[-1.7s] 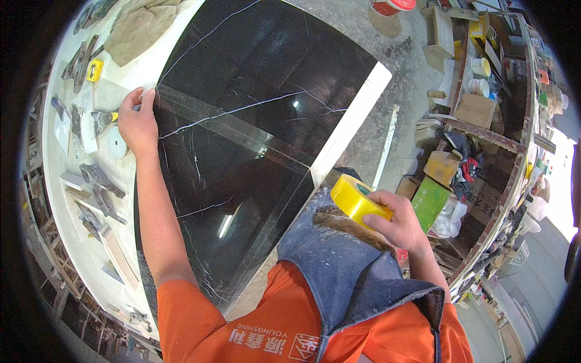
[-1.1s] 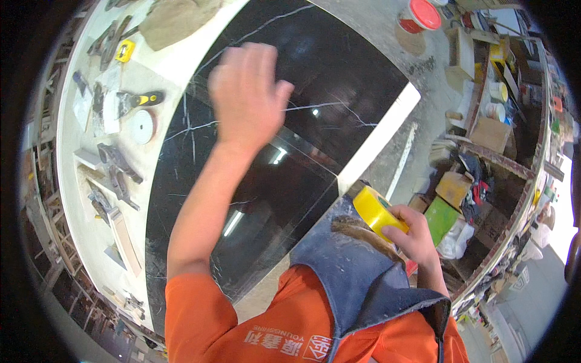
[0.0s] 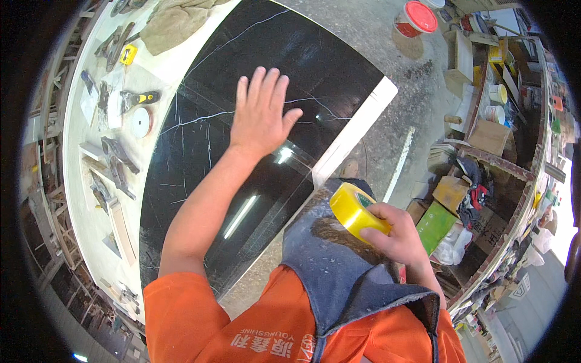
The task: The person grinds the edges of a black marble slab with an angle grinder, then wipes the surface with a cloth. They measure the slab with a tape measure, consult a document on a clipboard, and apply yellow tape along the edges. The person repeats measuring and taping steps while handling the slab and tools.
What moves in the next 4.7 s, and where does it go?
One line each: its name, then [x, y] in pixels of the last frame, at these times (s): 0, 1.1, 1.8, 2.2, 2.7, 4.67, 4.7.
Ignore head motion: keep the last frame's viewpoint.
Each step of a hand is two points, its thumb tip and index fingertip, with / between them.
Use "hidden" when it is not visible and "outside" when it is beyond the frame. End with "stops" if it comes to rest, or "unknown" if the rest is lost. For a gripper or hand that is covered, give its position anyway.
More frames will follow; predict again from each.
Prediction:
yellow tape roll: [360, 212] [346, 211] [354, 204] [352, 199] [361, 197] [362, 186] [362, 186]
dark-handled cutting knife: [133, 38] [133, 38] [133, 38] [133, 38] [133, 40] [322, 157] [322, 158]
left hand: [297, 111]/[283, 77] [306, 133]/[287, 109] [325, 183]/[333, 177] [321, 183]/[323, 178] [333, 183]/[338, 180] [336, 169]/[341, 175] [336, 169]/[341, 175]
right hand: [363, 234]/[366, 215] [353, 222]/[348, 211] [372, 224]/[360, 215] [358, 159]/[343, 157] [144, 29]/[144, 27] [344, 130]/[311, 144] [344, 130]/[311, 144]

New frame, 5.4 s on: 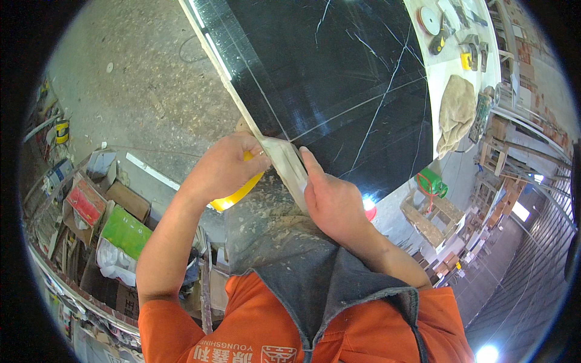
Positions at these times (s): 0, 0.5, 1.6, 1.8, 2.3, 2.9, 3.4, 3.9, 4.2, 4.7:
yellow tape roll: [235, 188] [235, 187] [262, 199] [340, 195] [352, 236] [356, 241] [346, 227] [335, 219] [335, 215] [340, 214]
dark-handled cutting knife: [300, 160] hidden [378, 200] [378, 223] [395, 247] [383, 246] [373, 234] [357, 221] [357, 217] [404, 206]
left hand: [268, 161]/[256, 159] [268, 161]/[254, 160] [254, 193]/[262, 173] [335, 218]/[342, 188] [341, 211]/[335, 204] [258, 46]/[250, 38] [288, 49]/[268, 5] [300, 15]/outside [308, 24]/outside [364, 201]/[362, 182]
right hand: [310, 186]/[308, 149] [308, 187]/[307, 148] [330, 206]/[340, 202] [322, 233]/[345, 218] [354, 257]/[368, 240] [358, 253]/[369, 251] [349, 239]/[362, 239] [335, 228]/[347, 225] [335, 224]/[347, 220] [385, 201]/[388, 199]

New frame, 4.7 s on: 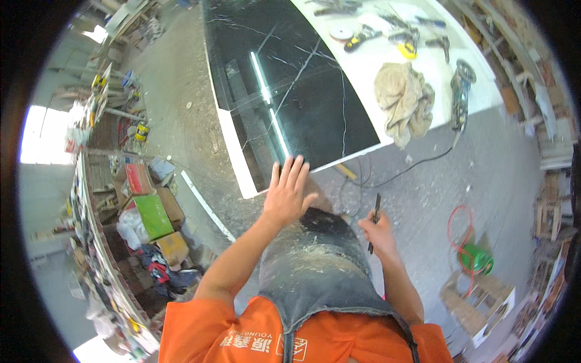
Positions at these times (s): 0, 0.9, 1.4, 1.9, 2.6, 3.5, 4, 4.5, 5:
yellow tape roll: [299, 218] [305, 214] [299, 215] [359, 198] [381, 160] [418, 238] [392, 144] [387, 182] [385, 185]
dark-handled cutting knife: [375, 219] [290, 185] [286, 185] [383, 194] [406, 157] [444, 237] [438, 151] [416, 186] [414, 190]
left hand: [315, 196]/[304, 166] [295, 198]/[301, 198] [288, 199]/[294, 198] [352, 192]/[350, 188] [352, 106]/[350, 109] [351, 50]/[349, 52] [318, 4]/[316, 6] [305, 34]/[301, 33] [318, 18]/[313, 7]
right hand: [360, 221]/[366, 221] [309, 183]/[301, 176] [310, 181]/[304, 177] [375, 209]/[381, 201] [387, 174]/[400, 173] [420, 246]/[434, 246] [400, 162]/[418, 163] [392, 194]/[409, 200] [390, 197]/[405, 203]

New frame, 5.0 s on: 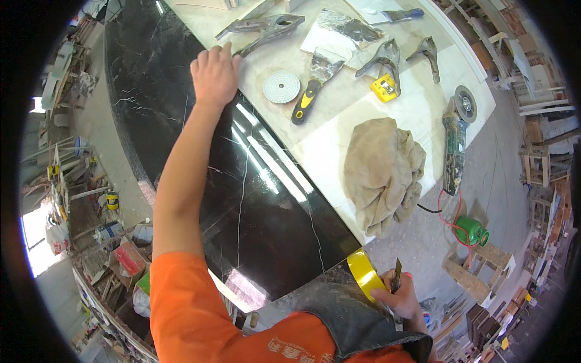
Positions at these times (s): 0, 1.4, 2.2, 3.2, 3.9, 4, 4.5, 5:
yellow tape roll: [367, 276] [370, 288] [354, 261] [364, 252] [403, 251] [419, 253] [425, 214] [427, 121]
dark-handled cutting knife: [397, 277] [397, 291] [371, 255] [347, 236] [422, 244] [432, 248] [422, 253] [440, 157]
left hand: [236, 55]/[223, 40] [259, 76]/[253, 54] [365, 239]/[362, 215] [346, 240]/[354, 237] [405, 253]/[403, 244] [426, 262]/[428, 256] [401, 229]/[390, 210] [302, 183]/[297, 165]
right hand: [372, 293]/[388, 290] [371, 301]/[388, 298] [356, 271]/[361, 265] [368, 231]/[367, 227] [403, 270]/[410, 258] [411, 272]/[422, 259] [409, 247]/[423, 245] [447, 137]/[440, 126]

